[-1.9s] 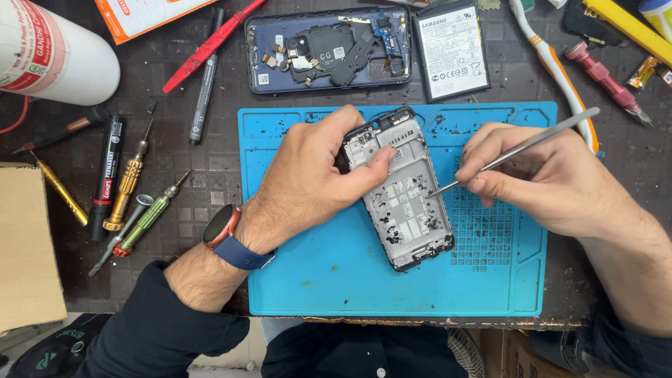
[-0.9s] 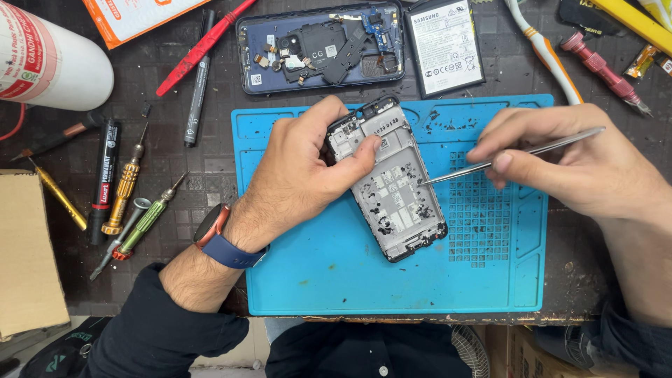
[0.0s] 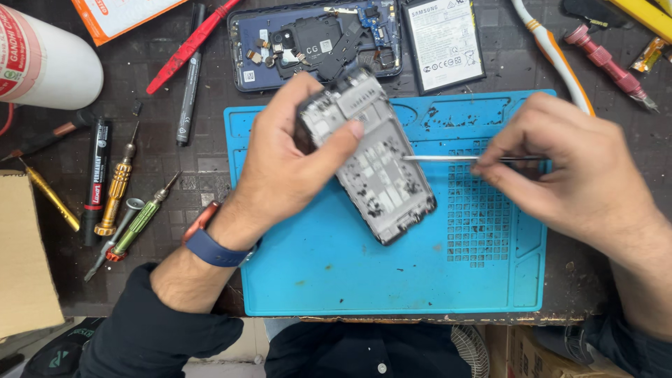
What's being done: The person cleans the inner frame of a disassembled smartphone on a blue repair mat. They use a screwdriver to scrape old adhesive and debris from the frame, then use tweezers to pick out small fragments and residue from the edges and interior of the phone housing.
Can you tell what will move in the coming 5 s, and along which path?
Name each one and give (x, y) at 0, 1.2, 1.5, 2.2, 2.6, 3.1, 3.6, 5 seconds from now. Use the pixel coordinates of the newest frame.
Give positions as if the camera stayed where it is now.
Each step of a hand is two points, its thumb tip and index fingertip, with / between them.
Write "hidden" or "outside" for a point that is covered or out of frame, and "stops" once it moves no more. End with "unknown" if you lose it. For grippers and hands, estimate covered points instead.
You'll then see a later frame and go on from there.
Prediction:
gray smartphone inner frame: (368, 156) (365, 155) (369, 165) (362, 157) (362, 157) (360, 156) (362, 159) (360, 169)
silver metal tweezers: (481, 159) (466, 164) (469, 157) (464, 167) (462, 168) (462, 172) (458, 168) (467, 168)
left hand: (356, 127)/(339, 117) (331, 155)/(355, 83) (338, 161)/(363, 89) (340, 159)/(351, 94) (335, 164)/(354, 100) (334, 166)/(352, 102) (336, 168)/(355, 100) (337, 168)/(362, 106)
right hand: (486, 171)/(492, 161) (464, 174)/(469, 152) (463, 165)/(475, 157) (454, 178)/(456, 153) (456, 178)/(461, 165) (453, 178)/(464, 167) (452, 171)/(467, 166) (464, 175)/(480, 165)

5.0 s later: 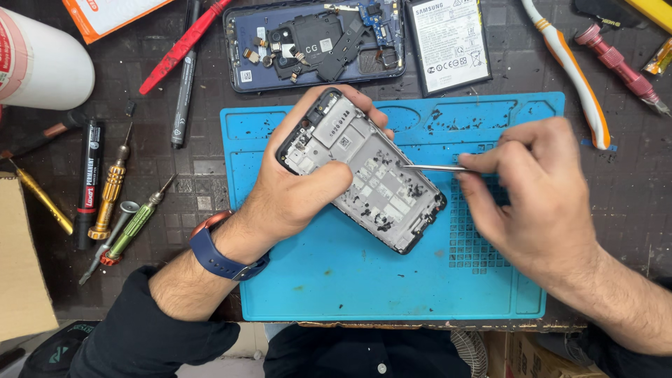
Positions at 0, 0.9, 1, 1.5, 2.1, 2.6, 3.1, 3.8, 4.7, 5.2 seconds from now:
gray smartphone inner frame: (361, 171) (361, 166) (361, 166) (360, 165) (360, 163) (361, 164) (360, 161) (361, 156) (380, 158) (393, 167)
silver metal tweezers: (470, 169) (468, 167) (467, 172) (465, 172) (464, 170) (463, 172) (462, 165) (466, 164) (462, 180) (449, 185)
left hand: (337, 170)/(364, 106) (337, 166)/(361, 99) (337, 166)/(360, 104) (337, 166)/(358, 104) (334, 166)/(355, 106) (335, 167)/(356, 104) (333, 166)/(354, 104) (333, 165)/(348, 96) (361, 167)/(372, 141) (378, 192)/(378, 177)
right hand: (467, 176)/(484, 166) (467, 178)/(479, 164) (461, 175)/(480, 168) (461, 174)/(479, 166) (458, 176)/(470, 162) (462, 178)/(476, 164) (466, 170)/(472, 159) (471, 170)/(485, 162) (470, 177)/(456, 158) (467, 189)/(451, 163)

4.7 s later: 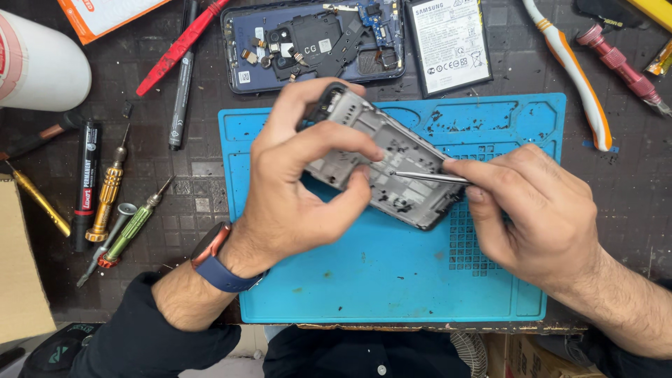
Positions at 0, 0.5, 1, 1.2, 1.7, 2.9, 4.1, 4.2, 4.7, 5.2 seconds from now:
gray smartphone inner frame: (380, 159) (393, 168) (399, 168) (402, 161) (382, 151) (373, 202) (381, 218) stops
silver metal tweezers: (462, 181) (450, 186) (452, 196) (475, 204) (498, 166) (583, 152) (500, 128) (499, 129) (488, 134) (500, 140)
left hand: (361, 169)/(371, 142) (378, 194)/(377, 179) (367, 200)/(373, 189) (354, 178)/(341, 176) (312, 131)/(303, 155) (374, 193)/(377, 137) (385, 194)/(372, 133) stops
right hand: (470, 178)/(457, 159) (467, 190)/(452, 164) (469, 188)/(452, 173) (498, 194)/(485, 179) (476, 179)/(485, 158) (547, 167)/(530, 141) (463, 147)/(476, 137) (461, 148)/(474, 138) (452, 151)/(460, 145) (461, 150)/(474, 141)

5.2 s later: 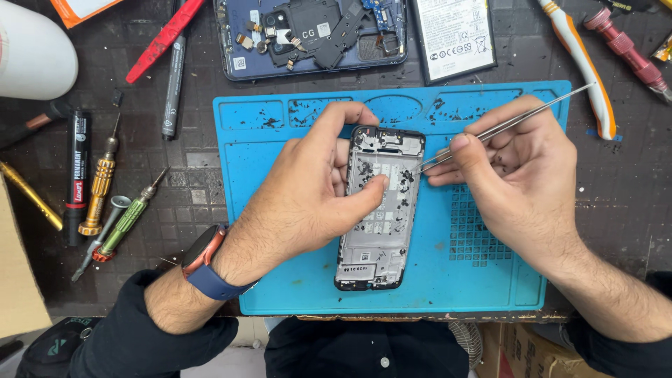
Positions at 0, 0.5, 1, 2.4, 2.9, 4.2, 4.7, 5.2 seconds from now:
silver metal tweezers: (502, 128) (500, 129) (494, 140) (486, 152) (485, 150) stops
right hand: (462, 139)/(475, 129) (453, 147)/(468, 137) (450, 159)/(461, 145) (443, 176)/(456, 160) (444, 173)/(455, 159) stops

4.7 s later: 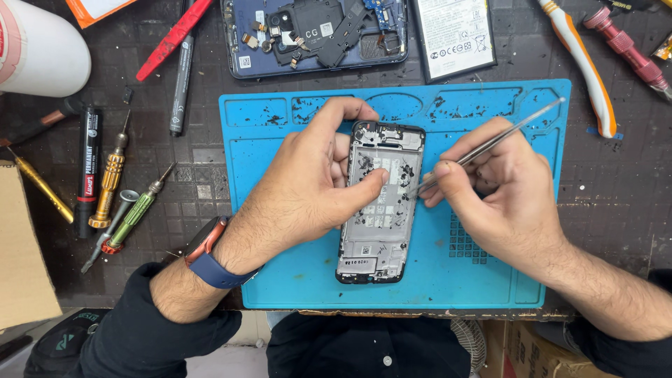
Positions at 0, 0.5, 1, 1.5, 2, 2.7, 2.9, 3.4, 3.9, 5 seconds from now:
right hand: (443, 169)/(453, 158) (441, 169)/(455, 156) (443, 169)/(456, 158) (446, 167)/(459, 156) (441, 169)/(453, 158) (442, 169)/(457, 159) (443, 170)/(454, 161) (446, 167)/(456, 155) (441, 168)/(450, 159) (470, 159)/(498, 116)

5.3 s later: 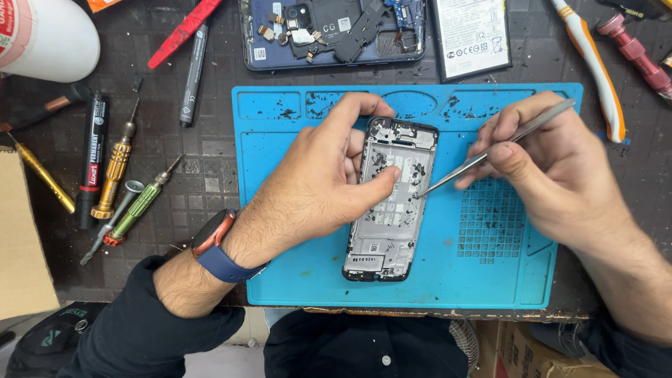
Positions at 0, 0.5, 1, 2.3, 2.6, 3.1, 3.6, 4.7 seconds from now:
gray smartphone inner frame: (391, 200) (390, 198) (388, 197) (385, 195) (382, 195) (383, 194) (383, 194) (386, 175)
silver metal tweezers: (496, 148) (499, 159) (492, 163) (488, 162) (476, 168) (474, 164) (461, 170) (473, 153)
left hand: (393, 176)/(386, 114) (393, 176)/(386, 114) (390, 174)/(386, 112) (389, 170)/(383, 111) (386, 170)/(381, 110) (388, 168)/(385, 108) (389, 167)/(387, 107) (379, 144)/(365, 82)
right hand: (495, 151)/(503, 132) (511, 164)/(522, 153) (496, 176)/(506, 155) (479, 177)/(487, 167) (478, 181)/(478, 164) (477, 173)/(479, 162) (470, 183)/(463, 168) (475, 162)/(474, 143)

